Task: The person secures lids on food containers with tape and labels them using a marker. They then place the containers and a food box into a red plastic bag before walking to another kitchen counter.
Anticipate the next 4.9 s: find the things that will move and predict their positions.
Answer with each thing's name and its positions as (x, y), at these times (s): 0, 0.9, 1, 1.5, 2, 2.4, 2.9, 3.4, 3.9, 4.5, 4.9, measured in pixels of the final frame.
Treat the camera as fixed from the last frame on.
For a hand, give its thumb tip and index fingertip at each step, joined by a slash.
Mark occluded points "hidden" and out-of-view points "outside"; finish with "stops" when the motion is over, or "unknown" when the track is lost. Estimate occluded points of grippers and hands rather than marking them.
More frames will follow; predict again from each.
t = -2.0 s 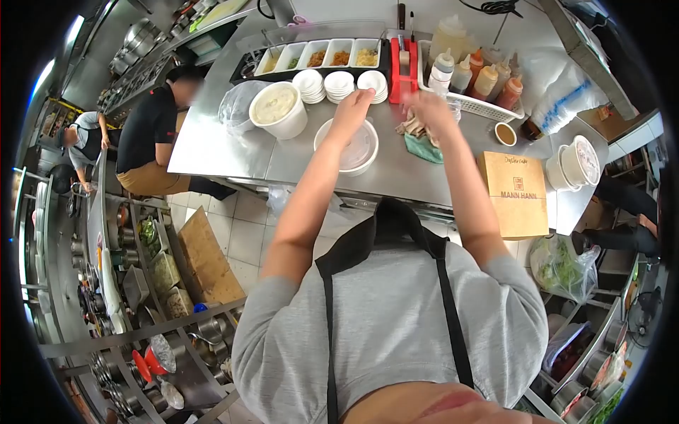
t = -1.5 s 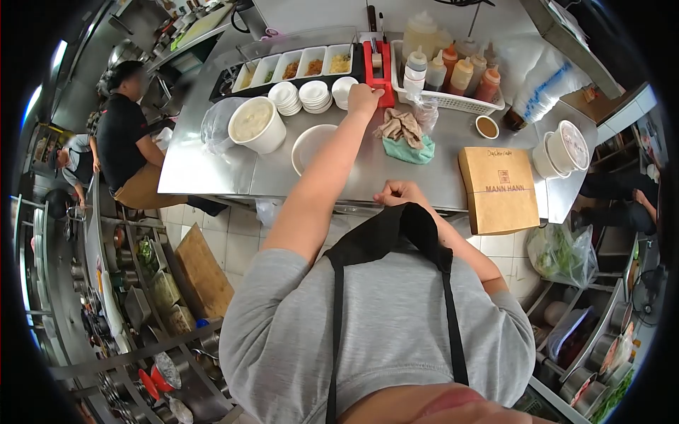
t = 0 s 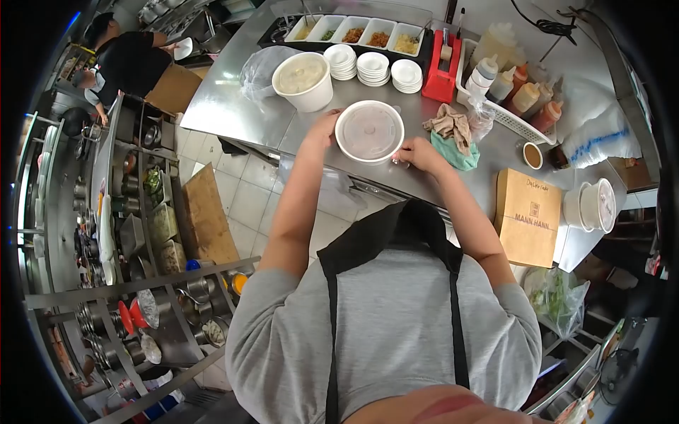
white paper food tub: (369, 134) (374, 143) (375, 145) (360, 139) (377, 142) (380, 145) (378, 139) stops
clear round plastic lid: (369, 130) (373, 141) (374, 144) (368, 144) (378, 142) (381, 143) (378, 141) (378, 135) stops
left hand: (347, 107)/(348, 108) (340, 115)/(358, 116) (339, 124)/(353, 121) (352, 150)/(329, 134) (355, 144)/(351, 133) (354, 138)/(358, 136) (349, 137)/(330, 131) (331, 141)/(320, 114) (83, 192)/(70, 200) (74, 145)/(77, 142) (316, 134)/(322, 126)
right hand: (391, 153)/(397, 155) (401, 147)/(395, 148) (402, 144)/(399, 142) (385, 135)/(386, 117) (396, 124)/(393, 118) (404, 120)/(396, 128) (397, 119)/(404, 112) (366, 159)/(368, 127) (375, 173)/(363, 133) (375, 170)/(363, 134) (388, 143)/(405, 106)

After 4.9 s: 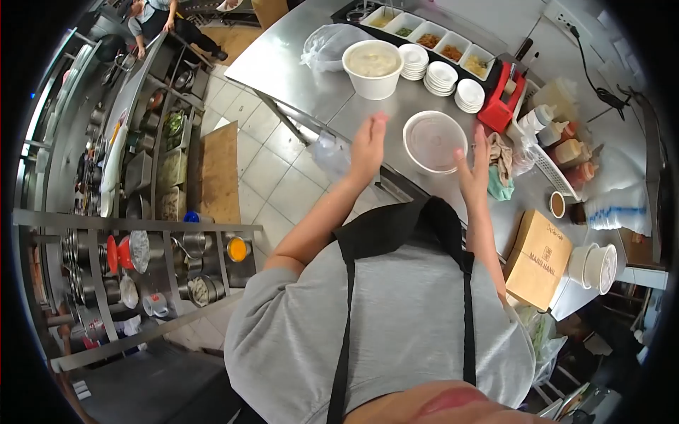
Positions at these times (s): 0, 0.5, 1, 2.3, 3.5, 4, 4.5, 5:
white paper food tub: (434, 143) (433, 143) (428, 152) (444, 139) (457, 155) (481, 153) (466, 145) (447, 134)
clear round plastic lid: (435, 141) (436, 139) (431, 148) (447, 131) (463, 148) (492, 150) (473, 140) (447, 129)
left hand: (383, 122)/(388, 117) (410, 129)/(410, 124) (400, 145)/(393, 132) (401, 108)/(426, 123) (425, 139)/(429, 140) (445, 149)/(445, 153) (424, 136)/(424, 132) (385, 422)/outside
right hand: (447, 154)/(473, 126) (459, 137)/(470, 133) (465, 142)/(455, 138) (454, 159)/(462, 136) (489, 154)/(476, 139) (516, 157)/(504, 143) (498, 149)/(487, 132) (477, 140)/(480, 129)

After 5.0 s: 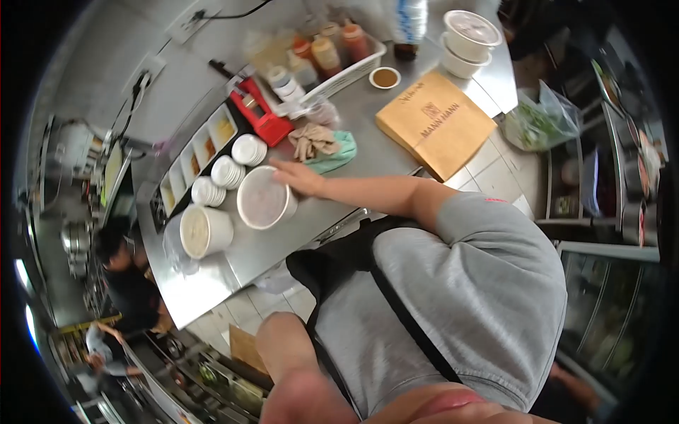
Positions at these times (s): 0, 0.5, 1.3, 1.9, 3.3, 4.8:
left hand: outside outside outside (313, 403)/(289, 391) (283, 208)/(253, 198) (280, 220)/(253, 208)
right hand: (276, 174)/(273, 159) (277, 174)/(274, 161) (276, 173)/(271, 164) (276, 171)/(274, 169) (239, 177)/(228, 156) (232, 100)/(233, 92)

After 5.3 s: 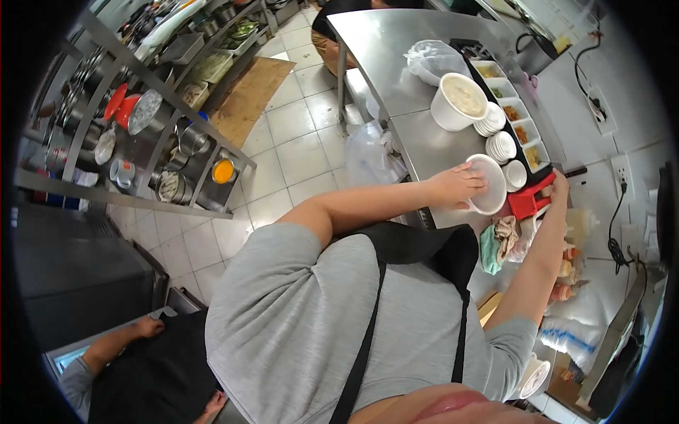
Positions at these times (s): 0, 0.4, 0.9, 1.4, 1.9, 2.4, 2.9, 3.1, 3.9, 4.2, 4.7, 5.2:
clear round plastic lid: (485, 183) (485, 183) (485, 183) (485, 183) (485, 183) (485, 183) (485, 183) (485, 183) (484, 179) (481, 186) (482, 165) (483, 166)
marker pen: hidden hidden (557, 182) (561, 166) (567, 135) (447, 175) (520, 188) (509, 178) (520, 216) (511, 215) (501, 229) (502, 223)
left hand: (465, 205)/(486, 187) (463, 205)/(487, 187) (469, 211)/(493, 191) (449, 194)/(460, 171) (413, 181)/(416, 181) (425, 189)/(426, 196) (425, 180)/(422, 172) (431, 178)/(430, 177) (470, 159)/(469, 153) (470, 163)/(453, 160) (467, 148)/(470, 162) (469, 155)/(475, 167)
right hand: (552, 164)/(548, 165) (560, 161)/(562, 169) (561, 181)/(559, 180) (554, 170)/(555, 165) (580, 131)/(586, 122) (451, 172)/(461, 152) (510, 177)/(507, 166) (501, 169)/(503, 158) (511, 199)/(527, 197) (506, 202)/(512, 198) (491, 217)/(500, 217) (498, 207)/(505, 209)

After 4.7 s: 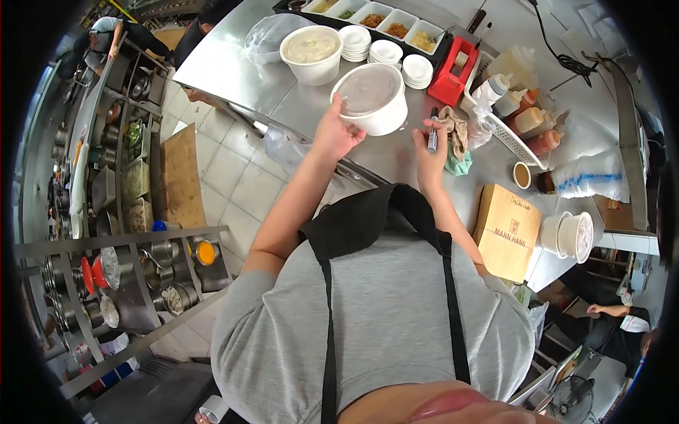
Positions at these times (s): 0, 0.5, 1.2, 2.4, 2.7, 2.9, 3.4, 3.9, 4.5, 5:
white paper food tub: (371, 101) (374, 98) (388, 120) (394, 121) stops
clear round plastic lid: (367, 90) (368, 91) (388, 117) (395, 119) stops
marker pen: (433, 131) (427, 126) (428, 124) (433, 108) (411, 97) (421, 94) (436, 96) (435, 101) (452, 100) (414, 111)
left hand: (335, 91)/(353, 98) (341, 96)/(360, 99) (375, 125)/(365, 125) (381, 166)/(378, 159) (383, 172)/(378, 161) (382, 171)/(375, 162) (310, 232)/(316, 226) outside (360, 221)/(359, 219) (380, 158)/(379, 155)
right hand: (414, 129)/(423, 122) (411, 115)/(420, 111) (415, 115)/(423, 111) (416, 109)/(414, 100) (397, 99)/(396, 101) (407, 92)/(405, 92) (423, 90)/(420, 84) (423, 95)/(421, 90) (442, 94)/(435, 89) (400, 118)/(398, 117)

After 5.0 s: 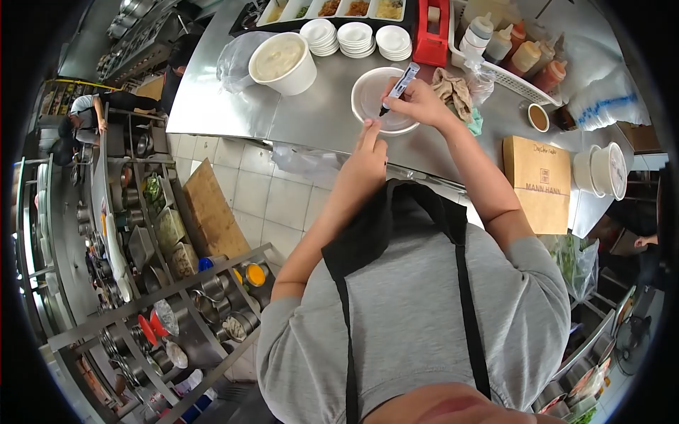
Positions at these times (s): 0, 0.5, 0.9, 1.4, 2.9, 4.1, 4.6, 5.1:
marker pen: (400, 88) (406, 82) (404, 82) (409, 76) (421, 58) outside hidden hidden
left hand: (382, 149)/(380, 145) (382, 148)/(378, 148) (381, 150)/(378, 150) (382, 151)/(380, 151) (383, 136)/(377, 138) (317, 149)/(313, 136) (338, 143)/(345, 136) (357, 109)/(366, 95)
right hand: (388, 101)/(387, 100) (391, 94)/(392, 96) (393, 94)/(394, 95) (399, 82)/(400, 83) (405, 63)/(403, 62) outside (421, 22)/(430, 26) (433, 98)/(434, 97)

